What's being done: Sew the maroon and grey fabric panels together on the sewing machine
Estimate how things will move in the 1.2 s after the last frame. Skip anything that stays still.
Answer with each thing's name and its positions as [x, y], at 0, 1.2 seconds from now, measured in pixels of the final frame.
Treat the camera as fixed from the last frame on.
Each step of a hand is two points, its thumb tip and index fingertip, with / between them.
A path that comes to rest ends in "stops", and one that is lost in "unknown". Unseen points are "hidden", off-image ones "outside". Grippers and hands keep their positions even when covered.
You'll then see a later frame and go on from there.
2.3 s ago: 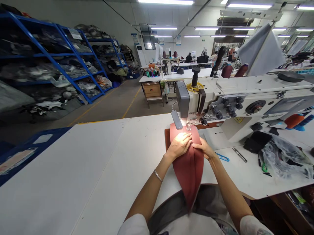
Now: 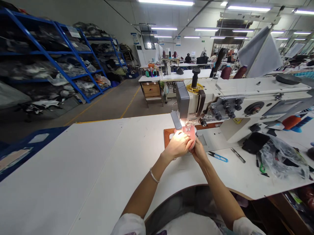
left hand: [193, 141]/[189, 146] [188, 137]/[189, 135]
right hand: [190, 138]/[188, 136] [193, 133]/[195, 137]

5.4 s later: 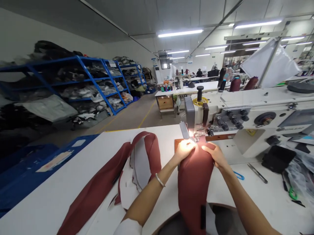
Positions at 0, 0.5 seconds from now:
maroon and grey fabric panel: [195, 183] [206, 176]
right hand: [202, 148]/[204, 148] [205, 141]/[207, 143]

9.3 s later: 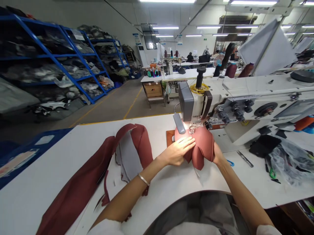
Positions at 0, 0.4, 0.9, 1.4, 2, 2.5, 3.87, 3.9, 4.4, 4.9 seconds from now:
maroon and grey fabric panel: [199, 145] [197, 149] [197, 146] [195, 145] [196, 144] [194, 142] [172, 119] stops
maroon and grey fabric panel: [125, 160] [125, 160] [125, 160] [125, 160] [125, 160] [125, 160] [113, 180] [116, 183] [188, 176] [203, 201]
left hand: [185, 153]/[196, 144] [188, 151]/[195, 148] [185, 145]/[194, 142] [185, 139]/[194, 137] [186, 139]/[192, 136] [190, 149]/[195, 147] [102, 150]/[94, 144] [107, 150]/[101, 143] [216, 203]/[217, 192] [193, 181]/[193, 182]

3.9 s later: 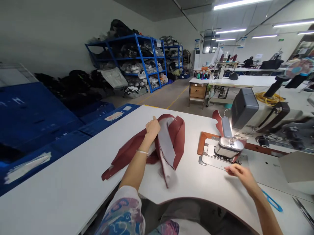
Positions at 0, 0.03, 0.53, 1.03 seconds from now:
maroon and grey fabric panel: [166, 145] [168, 148] [217, 178] [232, 207]
left hand: [159, 124]/[155, 118] [162, 125]/[159, 119] [245, 222]/[249, 214] [235, 178]/[232, 181]
right hand: [228, 165]/[226, 169] [224, 164]/[220, 168] [228, 165]/[224, 146] [254, 221]/[239, 189]

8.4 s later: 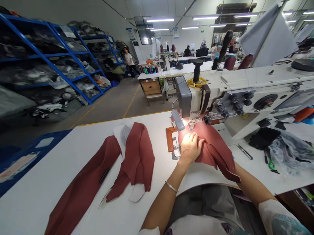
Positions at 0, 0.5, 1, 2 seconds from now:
maroon and grey fabric panel: [211, 147] [203, 150] [199, 145] [198, 136]
left hand: [203, 140]/[200, 136] [198, 139]/[198, 138] [194, 143]/[197, 137] [189, 141]/[194, 135]

